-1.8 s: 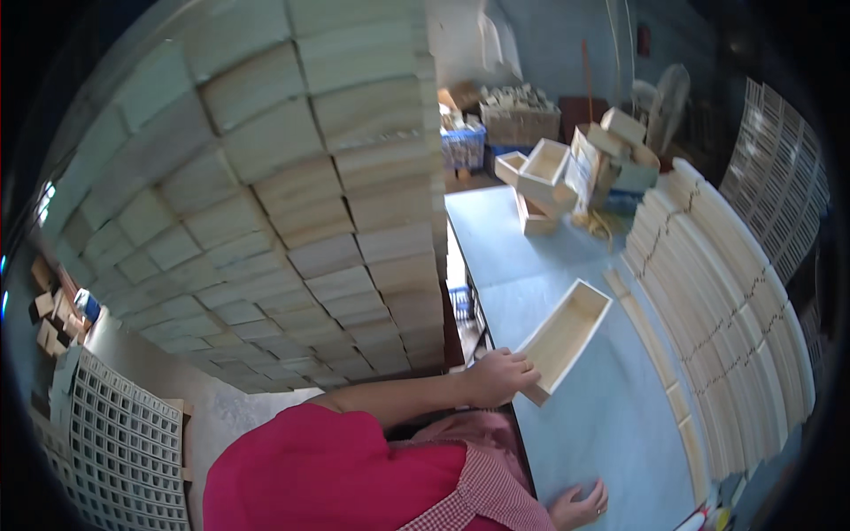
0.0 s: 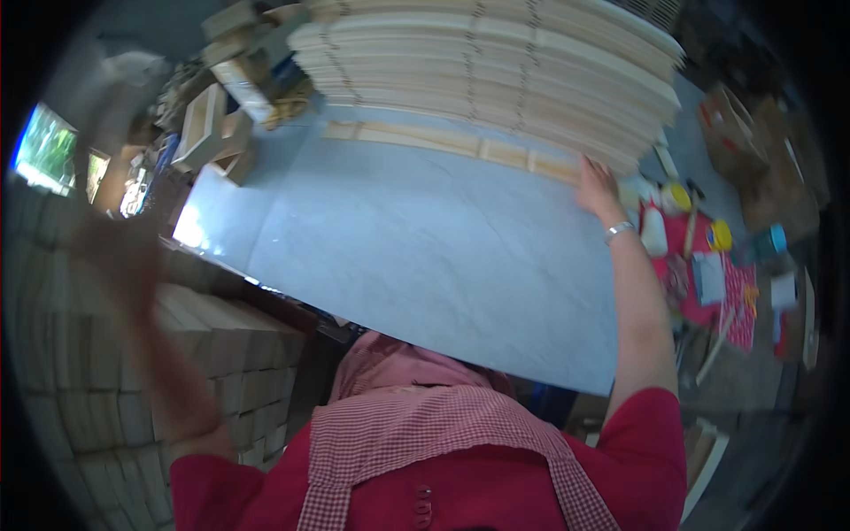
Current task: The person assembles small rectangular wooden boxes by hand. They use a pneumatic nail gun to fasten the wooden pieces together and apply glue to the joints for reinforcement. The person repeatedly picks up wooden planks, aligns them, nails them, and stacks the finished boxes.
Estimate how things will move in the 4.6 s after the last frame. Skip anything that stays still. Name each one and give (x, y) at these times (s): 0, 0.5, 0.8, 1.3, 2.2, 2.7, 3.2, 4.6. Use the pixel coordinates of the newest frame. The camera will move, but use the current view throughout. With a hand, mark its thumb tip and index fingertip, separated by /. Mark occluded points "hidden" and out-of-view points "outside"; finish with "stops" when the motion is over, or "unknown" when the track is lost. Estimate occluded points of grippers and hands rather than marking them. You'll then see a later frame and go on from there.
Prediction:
foldable wooden strip / box frame: (449, 142) (432, 163) (442, 175) (455, 203) (441, 252) (428, 253) (425, 249) (462, 229)
yellow pneumatic nail gun: hidden hidden hidden (656, 314) (656, 314) (656, 314) (656, 314) (653, 341)
left hand: (233, 156)/(202, 95) (304, 159)/(316, 127) (316, 154)/(328, 128) (349, 195)/(344, 192) (388, 229)/(381, 214) (377, 267)/(373, 210) (377, 280)/(373, 215) (422, 266)/(406, 226)
right hand: (580, 188)/(578, 159) (608, 222)/(612, 218) (616, 273)/(621, 265) (597, 274)/(604, 263) (443, 276)/(451, 266) (436, 280)/(448, 271) (392, 283)/(416, 272) (622, 350)/(636, 344)

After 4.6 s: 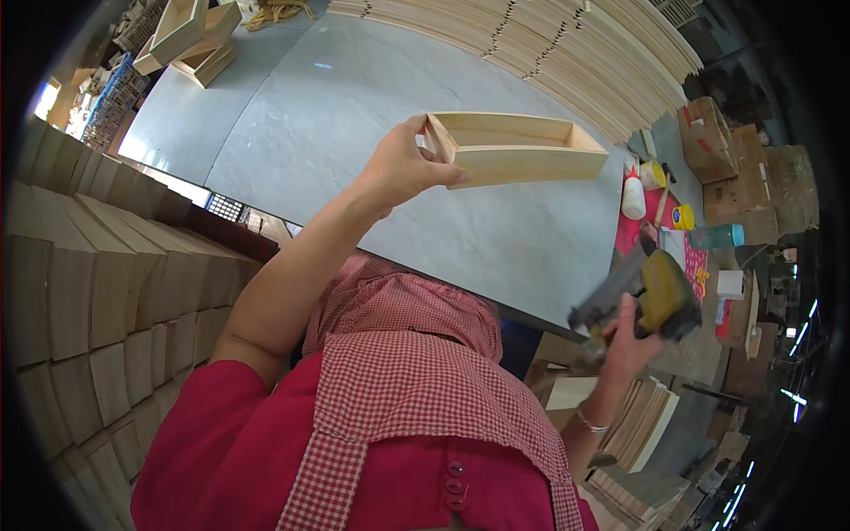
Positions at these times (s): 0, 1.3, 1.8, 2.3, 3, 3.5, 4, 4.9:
foldable wooden strip / box frame: (515, 149) (534, 164) (538, 150) (536, 151) (497, 165) (472, 176) (470, 195) (483, 207)
yellow pneumatic nail gun: (644, 299) (551, 283) (536, 282) (535, 282) (637, 300) (637, 296) stops
left hand: (457, 178)/(438, 136) (474, 191)/(455, 140) (485, 170)/(462, 138) (484, 174)/(453, 134) (424, 186)/(415, 138) (384, 167)/(383, 152) (370, 170)/(382, 150) (380, 89)/(379, 99)
right hand: (624, 299)/(632, 297) (503, 304)/(511, 289) (487, 310)/(506, 290) (485, 311)/(501, 294) (615, 314)/(635, 305) (632, 315)/(653, 303) (591, 226)/(566, 220) (591, 223)/(597, 206)

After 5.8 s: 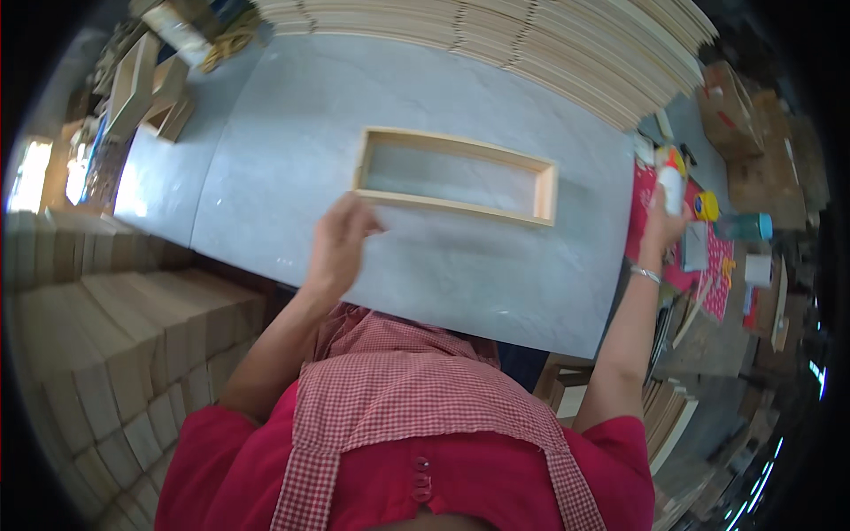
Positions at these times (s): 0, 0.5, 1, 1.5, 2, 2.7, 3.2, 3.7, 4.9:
white glue bottle with red nozzle: (671, 186) (526, 194) (425, 211) (423, 187) (441, 169) (566, 217) (600, 236) (593, 293) (515, 282)
left hand: (366, 210)/(375, 221) (453, 233)/(470, 210) (461, 292)/(466, 255) (463, 295)/(468, 257) (461, 293)/(464, 253) (452, 291)/(458, 252) unknown
right hand: (658, 184)/(677, 198) (540, 204)/(564, 178) (422, 228)/(456, 182) (417, 201)/(450, 158) (433, 179)/(469, 141) (558, 222)/(599, 203) (593, 240)/(631, 228) (586, 297)/(626, 283) (510, 287)/(555, 267)

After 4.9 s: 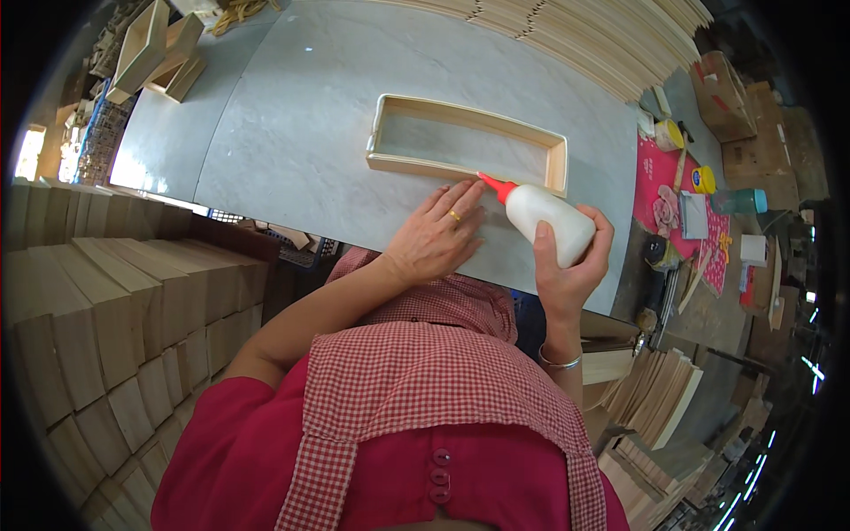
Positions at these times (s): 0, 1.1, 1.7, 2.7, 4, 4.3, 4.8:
white glue bottle with red nozzle: (545, 220) (650, 191) (651, 164) stops
thin rectangular wooden panel: hidden hidden hidden (675, 386) (477, 133) (473, 140) (470, 142)
left hand: (477, 244)/(480, 213) (466, 242)/(474, 211) (429, 220)/(423, 226) (468, 242)/(477, 228) (346, 148)/(337, 129) (372, 161)/(363, 150) (367, 160)/(360, 153)
right hand: (540, 225)/(582, 207) (644, 195)/(665, 208) (671, 327)/(671, 332) (654, 394)/(658, 400) (565, 194)/(578, 124) (558, 194)/(566, 128) (543, 192)/(552, 133)

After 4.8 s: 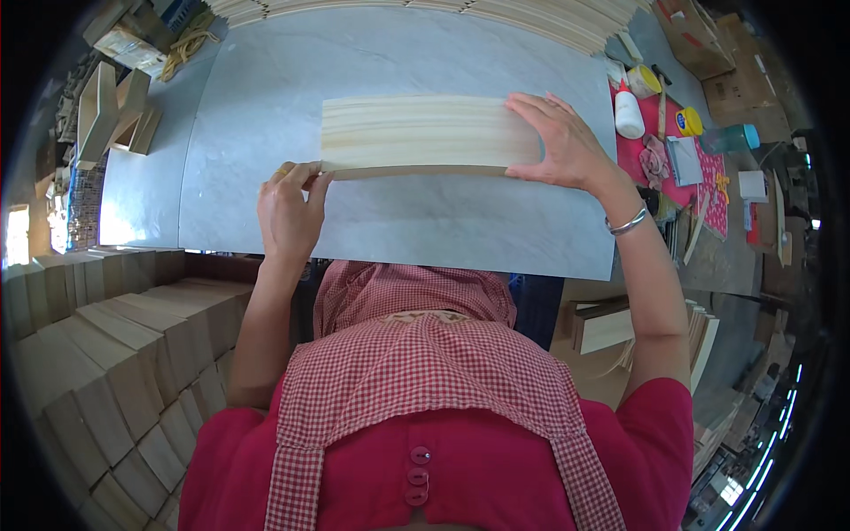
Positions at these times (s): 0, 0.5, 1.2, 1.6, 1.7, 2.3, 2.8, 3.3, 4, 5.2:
thin rectangular wooden panel: (428, 131) (431, 134) (429, 153) (444, 158) (442, 156) (423, 156) (421, 155) (426, 161) (432, 156) (430, 145)
left hand: (326, 175)/(319, 168) (321, 177)/(314, 170) (307, 189)/(299, 183) (375, 196)/(357, 172) (448, 202)/(446, 163) (487, 199)/(488, 164) (490, 193)/(486, 162) (492, 190)/(483, 160) (490, 191)/(483, 159) (485, 191)/(481, 158)
right hand: (515, 166)/(511, 104) (539, 173)/(548, 139) (528, 198)/(536, 206) (537, 174)/(543, 168) (528, 155)/(537, 151) (516, 144)/(523, 145) (513, 135)/(520, 133) (536, 195)/(540, 192) (527, 198)/(534, 201) (511, 146)/(518, 148)

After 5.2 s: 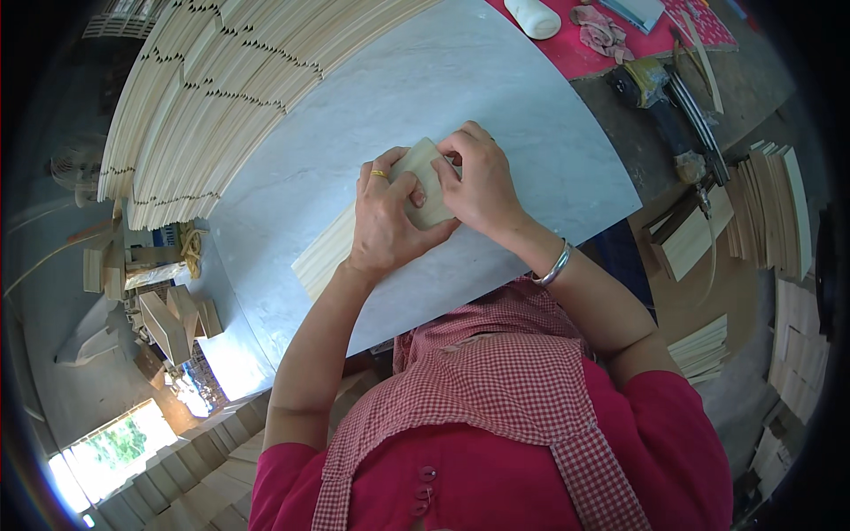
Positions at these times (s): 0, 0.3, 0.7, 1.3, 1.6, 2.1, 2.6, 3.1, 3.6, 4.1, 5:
yellow pneumatic nail gun: (657, 104) (657, 104) (654, 93) (568, 173) (531, 193) (513, 184) (486, 161) (442, 130) (423, 116) (467, 131) (477, 184)
thin rectangular wooden panel: (376, 219) (382, 220) (383, 233) (396, 234) (397, 233) (397, 234) (401, 236) (401, 234) (403, 238) (382, 245) (393, 206)
left hand: (447, 219)/(415, 200) (445, 216)/(412, 200) (455, 214)/(418, 197) (463, 210)/(429, 179) (463, 205)/(428, 181) (464, 205)/(430, 179) (464, 207)/(433, 175) (466, 210)/(428, 169) (468, 213)/(431, 169) (356, 305)/(328, 281) (384, 256)/(350, 233)
right hand: (438, 162)/(444, 159) (466, 153)/(472, 131) (666, 135)/(679, 100) (582, 193)/(599, 173) (544, 218)/(559, 192) (527, 212)/(550, 188) (502, 189)/(532, 172) (468, 161)/(504, 143) (454, 146)/(477, 121) (487, 157)/(522, 135) (496, 212)/(527, 197)

